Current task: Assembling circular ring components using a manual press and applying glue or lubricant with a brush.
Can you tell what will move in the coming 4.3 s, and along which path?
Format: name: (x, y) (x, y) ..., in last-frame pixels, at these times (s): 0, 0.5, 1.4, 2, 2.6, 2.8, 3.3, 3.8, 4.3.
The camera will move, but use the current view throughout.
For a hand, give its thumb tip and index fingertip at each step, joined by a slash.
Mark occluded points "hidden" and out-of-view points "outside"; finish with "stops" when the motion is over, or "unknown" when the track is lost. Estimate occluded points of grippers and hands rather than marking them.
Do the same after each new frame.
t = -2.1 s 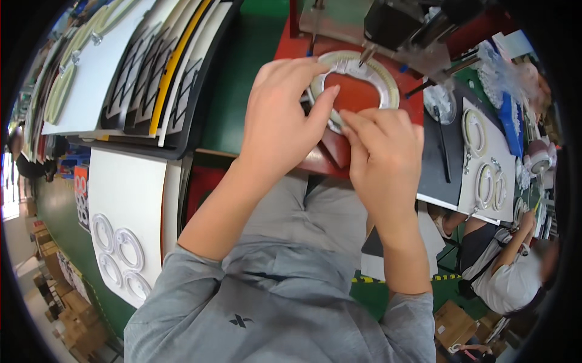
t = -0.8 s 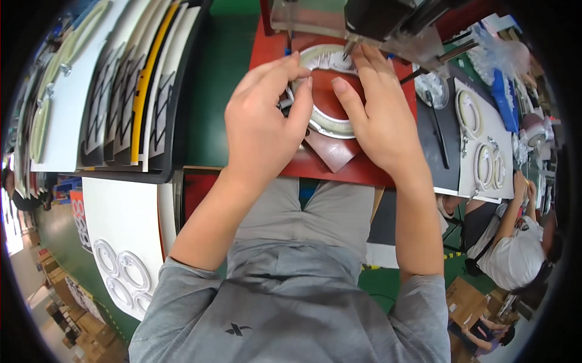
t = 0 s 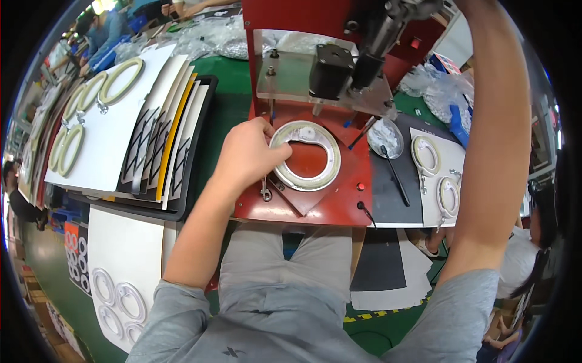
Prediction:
white ring housing assembled with gear ring and clasp: (306, 156) (271, 192) (298, 178) (442, 196) (456, 155) (450, 152) stops
white plastic ring housing: (131, 301) (131, 301) (131, 301) (131, 301) (131, 301) (131, 301) (131, 301) (129, 303) (192, 244)
left hand: (281, 148)/(268, 139) (278, 220)/(272, 196) (279, 204)/(279, 189) (363, 270)/(370, 262) (333, 303)/(336, 299) (332, 302)/(333, 299) (273, 255)/(272, 253) (140, 297)/(131, 305) (173, 244)/(171, 221)

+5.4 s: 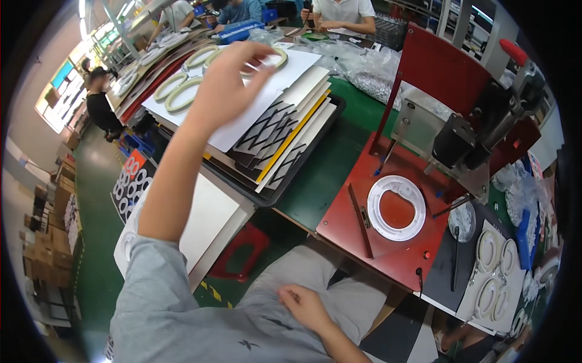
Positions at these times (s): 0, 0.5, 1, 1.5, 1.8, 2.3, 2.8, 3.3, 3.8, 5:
yellowish gear ring with gray strap and clasp: (262, 60) (264, 99) (320, 246) (357, 283) (358, 257) (362, 264) (365, 266) (388, 291) (395, 289) (370, 278)
black brush: (455, 263) (455, 263) (455, 263) (455, 263) (455, 263) (455, 263) (455, 263) (455, 263) (455, 263) (473, 247)
left hand: (270, 71)/(268, 59) (250, 86)/(248, 77) (302, 217)/(312, 201) (317, 278)/(331, 267) (321, 250)/(333, 242) (321, 250)/(338, 254) (322, 252)/(340, 255) (343, 293)/(357, 273) (350, 291)/(359, 272) (337, 269)/(348, 254)
right hand: (281, 294)/(279, 293) (278, 296)/(276, 295) (323, 280)/(327, 256) (364, 279)/(381, 262) (379, 286)/(392, 255) (379, 298)/(370, 267) (404, 277)/(382, 257) (437, 303)/(419, 303) (432, 298)/(418, 301) (476, 252)/(476, 251)

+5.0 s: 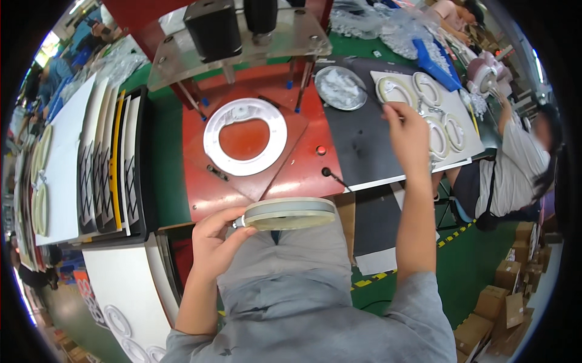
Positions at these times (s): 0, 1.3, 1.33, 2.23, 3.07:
yellowish gear ring with gray strap and clasp: (289, 214) (268, 269) (269, 269) (257, 256) (247, 162)
black brush: (379, 105) (336, 229) (336, 231) (373, 122) (389, 140)
left hand: (251, 232)/(247, 211) (210, 254)/(204, 236) (220, 257)/(211, 240) (203, 257)/(214, 241) (201, 179)/(198, 164)
right hand: (387, 108)/(386, 107) (384, 239)/(367, 222) (386, 245)/(368, 227) (381, 137)/(382, 130) (224, 215)/(236, 191)

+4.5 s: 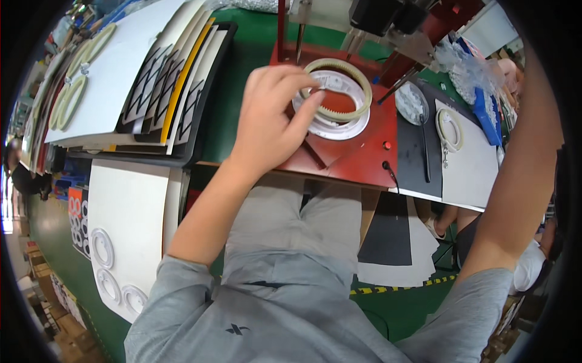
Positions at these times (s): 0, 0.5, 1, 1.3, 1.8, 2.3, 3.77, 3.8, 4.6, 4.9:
left hand: (316, 106)/(314, 95) (353, 111)/(334, 91) (356, 121)/(342, 101) (290, 98)/(292, 83) (258, 122)/(251, 110) (255, 123)/(250, 110) (310, 129)/(312, 122) (310, 127)/(311, 120) (303, 139)/(313, 124) (307, 142)/(316, 120)

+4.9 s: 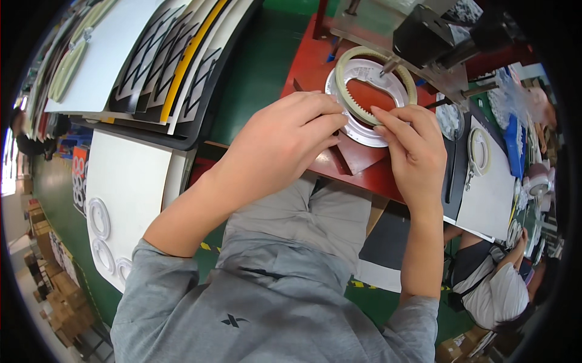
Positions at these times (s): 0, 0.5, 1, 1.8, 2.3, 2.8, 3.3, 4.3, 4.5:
yellowish gear ring with gray strap and clasp: (376, 88) (376, 97) (371, 102) (372, 98) (370, 98) (368, 100) (369, 102) (364, 103) (368, 104)
left hand: (329, 142)/(344, 120) (318, 147)/(340, 122) (329, 105)/(328, 91) (337, 90)/(336, 77) (340, 94)/(346, 71) (337, 91)/(340, 73) (339, 82)/(349, 71) (343, 85)/(342, 70) (347, 86)/(338, 64)
right hand: (382, 130)/(379, 111) (370, 140)/(367, 121) (365, 138)/(363, 122) (362, 136)/(416, 99) (407, 104)/(418, 89) (411, 94)/(408, 79) (408, 97)/(396, 74) (411, 111)/(409, 85) unknown

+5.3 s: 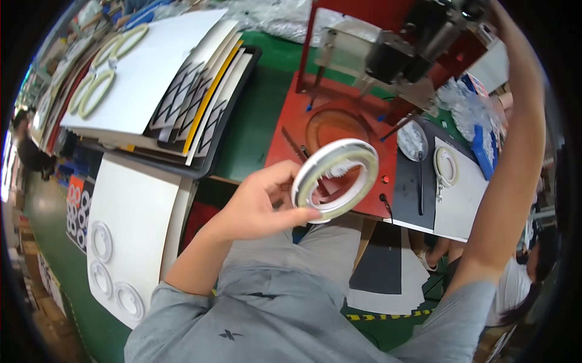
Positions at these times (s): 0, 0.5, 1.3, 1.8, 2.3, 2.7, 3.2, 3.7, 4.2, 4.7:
white plastic ring housing: (336, 180) (360, 216) (464, 201) (414, 199) (347, 164) (330, 162) (345, 200) (349, 188) (342, 200) (342, 188)
yellowish gear ring with gray strap and clasp: (338, 183) (360, 221) (464, 201) (415, 200) (348, 165) (331, 162) (346, 201) (350, 189) (342, 203) (342, 190)
left hand: (306, 214)/(303, 186) (331, 251)/(335, 223) (338, 286)/(341, 283) (390, 209)/(397, 197) (333, 184)/(341, 179) (307, 177)/(321, 175) (311, 202)/(333, 199) (314, 207)/(328, 187) (309, 203)/(320, 183) (309, 186)/(315, 165)

